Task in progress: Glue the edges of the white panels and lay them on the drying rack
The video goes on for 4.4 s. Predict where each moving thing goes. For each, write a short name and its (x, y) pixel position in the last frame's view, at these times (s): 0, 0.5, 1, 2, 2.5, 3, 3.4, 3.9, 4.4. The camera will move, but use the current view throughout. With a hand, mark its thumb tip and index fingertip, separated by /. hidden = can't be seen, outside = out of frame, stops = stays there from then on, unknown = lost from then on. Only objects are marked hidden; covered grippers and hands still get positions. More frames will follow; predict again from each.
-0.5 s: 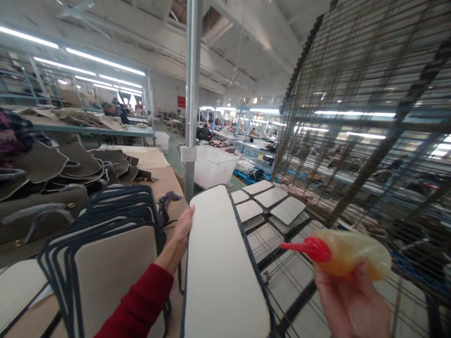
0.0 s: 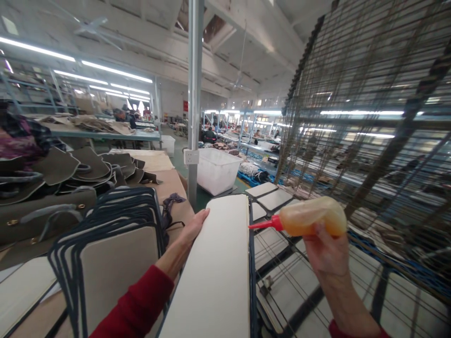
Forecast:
white panel with dark edging: (217, 270) (216, 267) (216, 270) (213, 287) (237, 239) (265, 236) (276, 231) (261, 253) (217, 276)
glue squeeze bottle with red nozzle: (307, 219) (308, 243) (306, 210) (318, 271) (367, 272) (288, 278) (312, 260) (299, 283) (321, 284)
left hand: (211, 209)/(211, 214) (212, 210)/(212, 214) (214, 208)/(216, 214) (212, 210)/(218, 211) (198, 209)/(201, 204) (219, 229)/(221, 222) (209, 256)/(217, 245) (258, 230)/(262, 208) (228, 241)/(238, 222)
right hand: (314, 218)/(321, 211) (318, 237)/(314, 223) (311, 208)/(319, 200) (328, 270)/(323, 246) (385, 277)/(362, 262) (303, 282)/(292, 268) (323, 261)/(313, 254) (312, 278)/(299, 268) unknown

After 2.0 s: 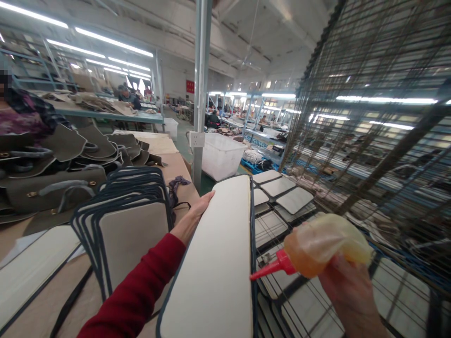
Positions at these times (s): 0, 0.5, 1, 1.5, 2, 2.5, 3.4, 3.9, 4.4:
white panel with dark edging: (218, 258) (240, 219) (269, 218) (280, 213) (265, 231) (224, 247) outside (189, 333) (184, 321)
glue squeeze bottle with red nozzle: (321, 247) (366, 252) (289, 254) (312, 241) (298, 258) (321, 259) (405, 260) (415, 271) (412, 276)
left hand: (218, 192)/(223, 193) (204, 190)/(207, 186) (225, 210)/(226, 203) (216, 232)/(222, 223) (264, 211)/(268, 190) (236, 218)/(244, 202) (196, 278)/(223, 249) (201, 272)/(225, 248) (196, 267)/(224, 243)
right hand: (332, 246)/(328, 227) (383, 256)/(363, 244) (303, 257)/(293, 246) (324, 242)/(314, 235) (312, 255)/(300, 246) unknown

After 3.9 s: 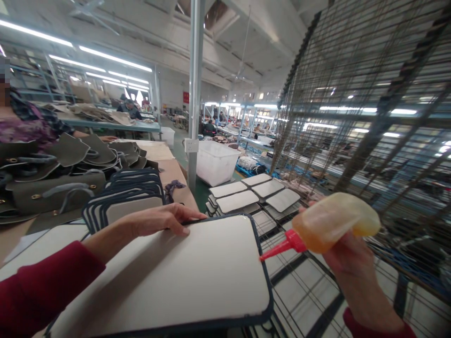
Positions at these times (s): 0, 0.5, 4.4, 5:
white panel with dark edging: (180, 274) (176, 271) (194, 260) (196, 262)
glue squeeze bottle with red nozzle: (331, 223) (328, 226) hidden (285, 245)
left hand: (190, 236)/(209, 223) (187, 234)/(209, 221) (195, 221)/(200, 209) (194, 219)/(198, 209)

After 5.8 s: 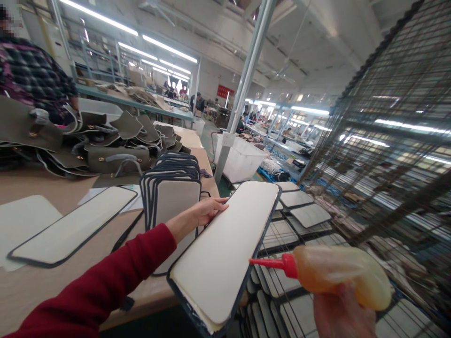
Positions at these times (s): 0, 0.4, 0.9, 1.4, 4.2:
white panel with dark edging: (229, 246) (229, 242) (231, 237) (231, 231) (243, 205)
left hand: (230, 208)/(231, 200) (230, 206)/(231, 197) (231, 202)/(231, 195) (230, 200)/(229, 192) (227, 191)/(223, 182)

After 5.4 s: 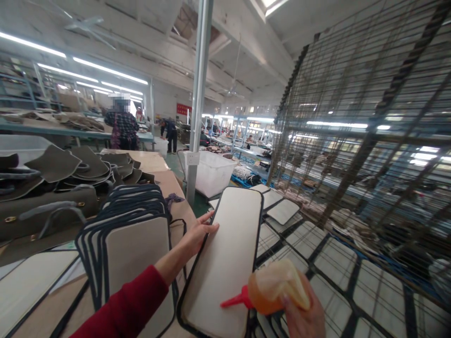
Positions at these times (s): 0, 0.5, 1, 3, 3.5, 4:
white panel with dark edging: (225, 258) (225, 262) (223, 272) (296, 278) (297, 281) (301, 280)
glue squeeze bottle with red nozzle: (275, 287) (268, 289) (271, 280) hidden hidden outside
left hand: (221, 224)/(215, 211) (223, 229)/(219, 214) (227, 233)/(224, 217) (294, 255)/(291, 244) (296, 256)/(303, 259) (300, 257)/(306, 261)
right hand: (285, 277)/(292, 261) (278, 276)/(288, 261) (280, 268)/(293, 255) unknown

